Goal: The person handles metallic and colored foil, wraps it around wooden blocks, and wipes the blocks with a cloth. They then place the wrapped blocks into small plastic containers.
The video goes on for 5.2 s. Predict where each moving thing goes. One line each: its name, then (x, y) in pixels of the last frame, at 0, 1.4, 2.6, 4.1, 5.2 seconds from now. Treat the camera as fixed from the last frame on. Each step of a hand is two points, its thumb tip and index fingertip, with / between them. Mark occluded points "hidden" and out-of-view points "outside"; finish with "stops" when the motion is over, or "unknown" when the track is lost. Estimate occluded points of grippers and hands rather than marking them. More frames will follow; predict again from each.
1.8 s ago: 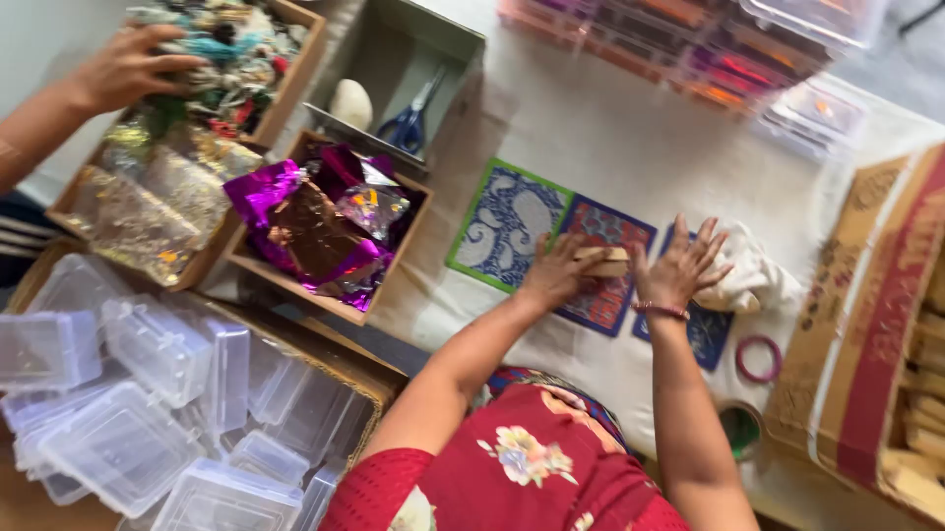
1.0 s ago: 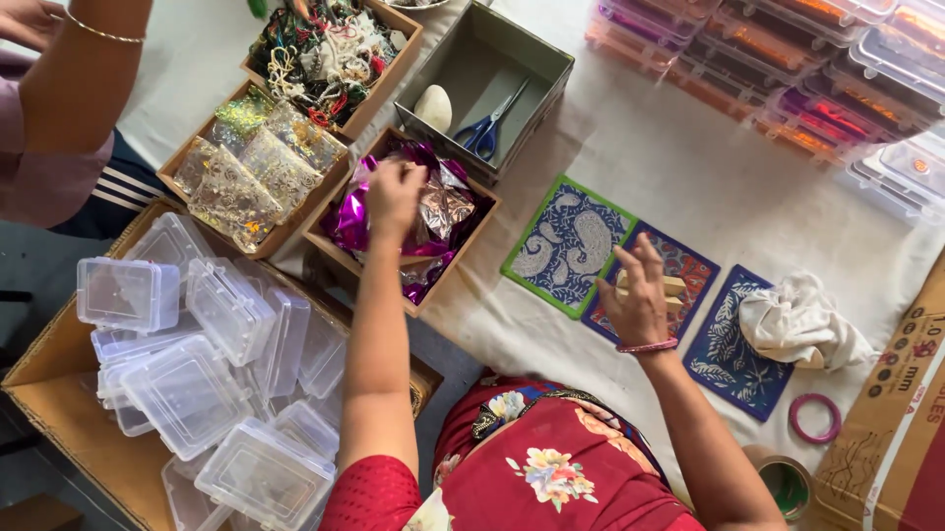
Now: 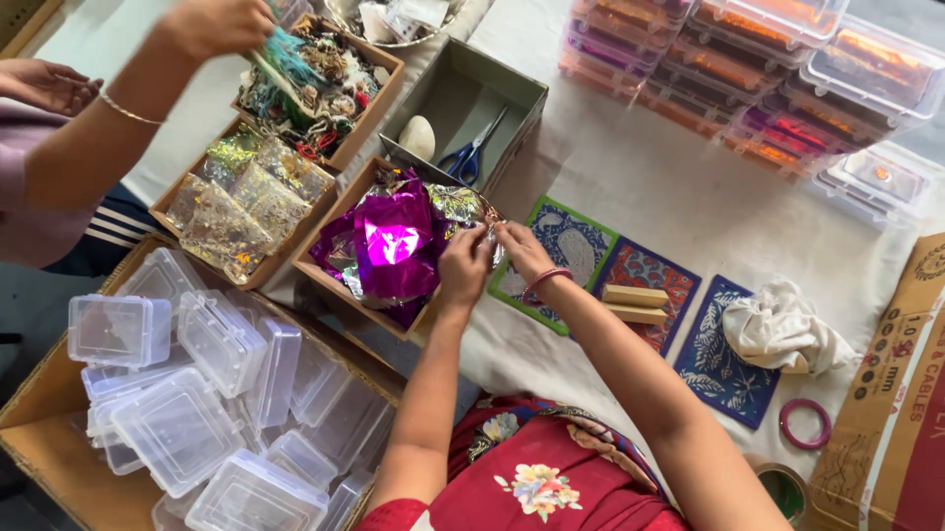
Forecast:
copper and silver foil sheet: (464, 211) (644, 311) (632, 308) (642, 329) (659, 335)
pair of wooden blocks: (635, 305) hidden (658, 299) (661, 349) hidden
left hand: (485, 239)/(484, 226) (614, 296)/(626, 280) (625, 313)/(633, 305) (659, 328)/(656, 289) (642, 360)/(650, 336)
right hand: (501, 228)/(495, 228) (651, 344)/(708, 290) (636, 318)/(652, 299) (655, 365)/(658, 341) (685, 361)/(691, 350)

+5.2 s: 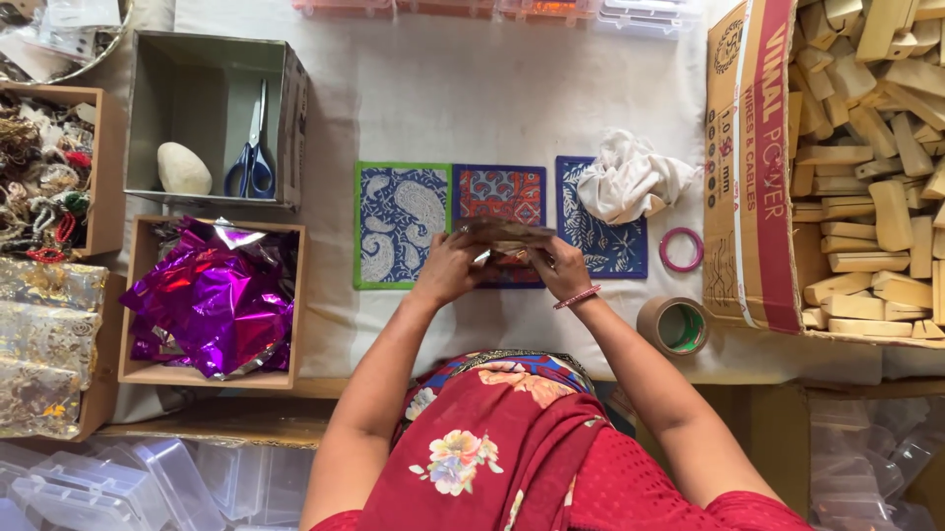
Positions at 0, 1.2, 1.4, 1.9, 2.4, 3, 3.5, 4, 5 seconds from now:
copper and silver foil sheet: (503, 240) (490, 238) (492, 236) (490, 228) (495, 212) (494, 213) (510, 239) (497, 224) (502, 226)
left hand: (494, 274)/(491, 248) (477, 237)/(474, 216) (467, 237)/(466, 213) (506, 258)/(503, 251) (504, 264)/(504, 238) (498, 262)/(499, 238) (492, 255)/(492, 244) (491, 253)/(489, 235) (499, 273)/(488, 242)
right hand: (531, 253)/(531, 241) (511, 266)/(500, 247) (510, 264)/(498, 241) (510, 261)/(490, 227) (522, 189)/(521, 167) (498, 181)/(503, 138) (535, 209)/(540, 199) (503, 262)/(504, 236) (514, 269)/(502, 237)

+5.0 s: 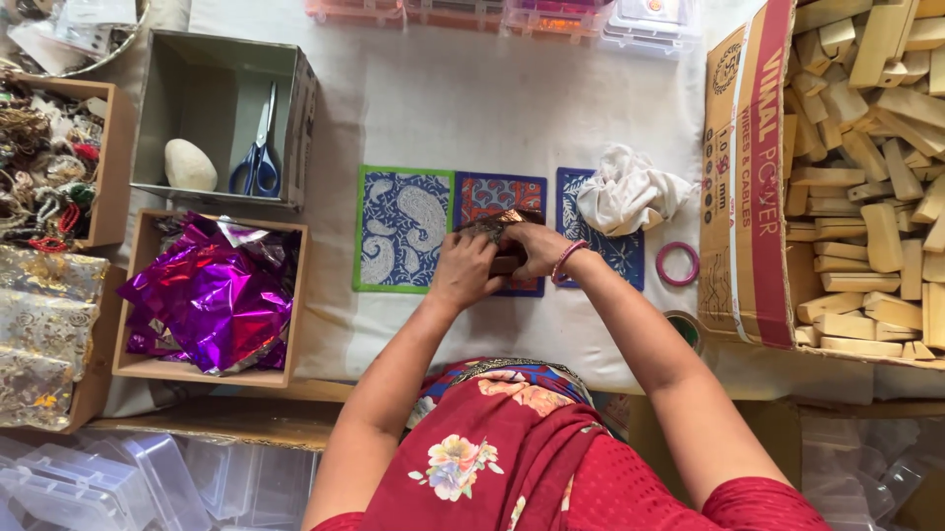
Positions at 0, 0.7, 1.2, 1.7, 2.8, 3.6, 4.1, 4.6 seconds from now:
copper and silver foil sheet: (505, 236) (497, 239) (493, 198) (498, 203) (493, 213) (493, 214) (504, 213) (502, 216)
left hand: (501, 282)/(491, 252) (498, 262)/(493, 236) (486, 222)/(491, 220) (495, 215)/(488, 210) (487, 226)/(488, 216) (485, 222)/(480, 204) (498, 231)/(499, 202) (487, 216)/(491, 216)
right hand: (516, 279)/(505, 246) (513, 262)/(503, 240) (502, 230)/(497, 217) (513, 237)/(502, 212) (512, 233)/(501, 210) (515, 215)/(501, 198) (519, 218)/(507, 198) (506, 229)/(503, 193)

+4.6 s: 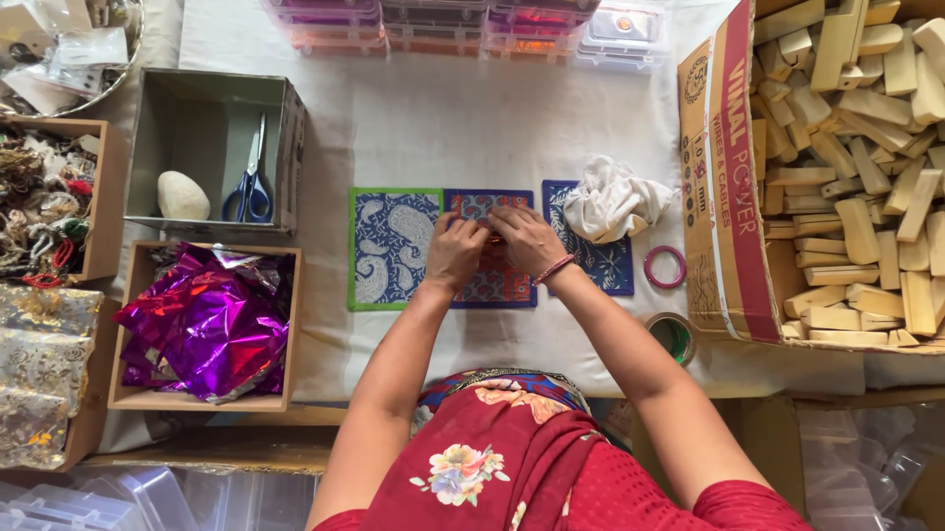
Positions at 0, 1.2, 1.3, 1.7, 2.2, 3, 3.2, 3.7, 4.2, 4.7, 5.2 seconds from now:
copper and silver foil sheet: (493, 236) (496, 284) (519, 277) (591, 134) (594, 78) (594, 68) (595, 84) (543, 174) (537, 168) (544, 139) (552, 114)
small clear plastic container: (623, 34) (623, 34) (623, 34) (623, 34) (623, 34) (623, 34) (622, 35) (572, 115) (559, 115) stops
left hand: (478, 236)/(483, 236) (424, 193)/(435, 194) (408, 197)/(421, 202) (463, 210)/(457, 210) (474, 202)/(469, 205) (474, 197)/(469, 198) (473, 198)/(468, 199) (487, 160)/(477, 148) (506, 90)/(509, 99) (527, 121)/(530, 111) (535, 152)/(535, 134)
right hand: (498, 248)/(493, 214) (512, 282)/(503, 272) (530, 285)/(523, 272) (600, 158)/(607, 136) (612, 94)/(612, 77) (614, 83)/(612, 66) (616, 95)/(613, 76) (566, 177)/(558, 161) (556, 183)/(550, 162) (555, 148)/(552, 127) (558, 141)/(551, 126)

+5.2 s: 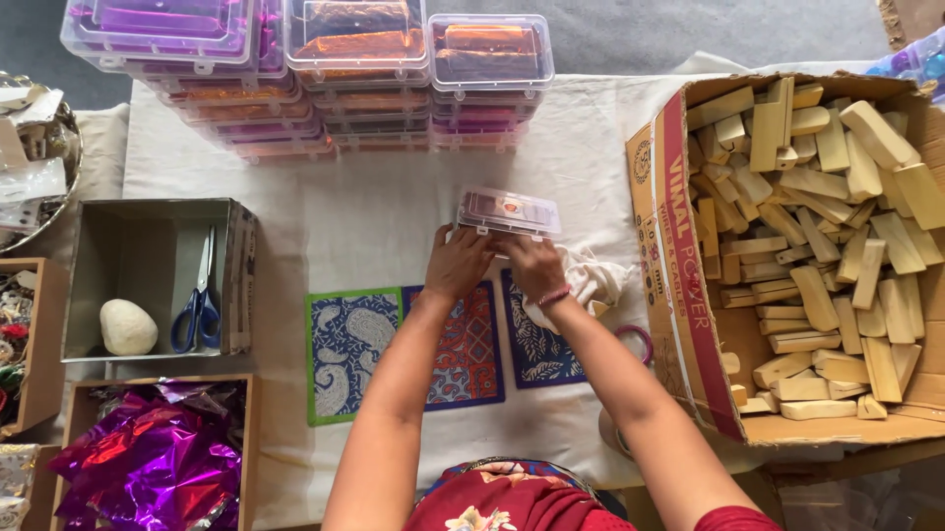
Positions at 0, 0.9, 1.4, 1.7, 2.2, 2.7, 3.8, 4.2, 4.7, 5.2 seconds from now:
small clear plastic container: (508, 215) (553, 185) (571, 112) (560, 115) stops
white cloth: (583, 285) (583, 285) (583, 285) (583, 285) (583, 285) (583, 285) (583, 285) (583, 285) (539, 309) (462, 340)
pale wooden block: hidden hidden hidden hidden hidden hidden (720, 243) (512, 329) (417, 386) (428, 407)
pale wooden block: hidden hidden hidden hidden hidden hidden hidden (525, 318) (489, 362) (489, 362)
left hand: (491, 256)/(489, 237) (484, 283)/(478, 266) (486, 278)/(477, 260) (486, 283)/(478, 263) (482, 285)/(477, 267) (482, 293)/(479, 263) (493, 347)/(487, 309) (494, 315)/(508, 312) (405, 360)/(407, 334) (426, 368)/(435, 349)
right hand: (514, 243)/(505, 228) (564, 205)/(561, 197) (577, 126)/(575, 121) (579, 144)/(578, 119) (764, 216)/(777, 206) (671, 207)/(710, 188) (695, 253)/(722, 229) (519, 333)/(526, 310) (520, 325)/(531, 311) (460, 340)/(464, 332)

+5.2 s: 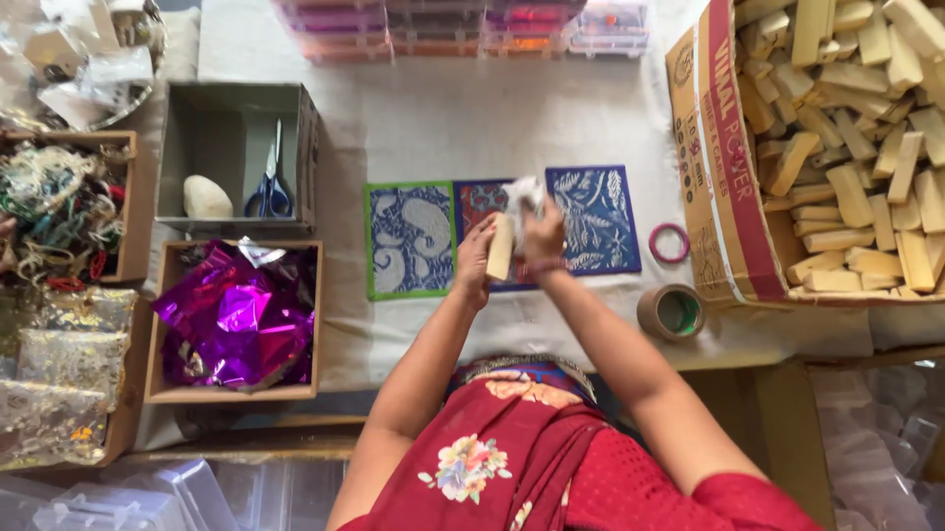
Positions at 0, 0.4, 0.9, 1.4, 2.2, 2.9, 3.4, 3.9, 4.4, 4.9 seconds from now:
white cloth: (526, 199) (537, 203) (532, 206) (505, 218) (548, 217) (510, 203) (491, 239) (550, 204) (508, 223) (539, 261)
pale wooden block: (501, 246) (509, 254) (508, 239) (490, 237) (461, 234) (461, 234) (461, 234) (471, 222) (456, 228) (442, 233)
pale wooden block: (544, 235) (544, 235) (544, 235) (544, 235) (524, 217) hidden hidden (518, 246) stops
left hand: (491, 227)/(498, 215) (508, 237)/(510, 225) (498, 221)/(505, 212) (485, 214)/(503, 208) (511, 213)/(506, 196) (501, 215)/(513, 207) (486, 216)/(521, 208) (474, 239)/(466, 210) (497, 212)/(507, 198) (451, 233)/(432, 237)
right hand: (526, 196)/(526, 195) (536, 193)/(540, 190) (533, 201)/(534, 191) (511, 224)/(513, 200) (534, 212)/(536, 203) (502, 208)/(521, 181) (492, 227)/(507, 189) (547, 192)/(538, 186) (512, 194)/(504, 184) (533, 232)/(536, 222)

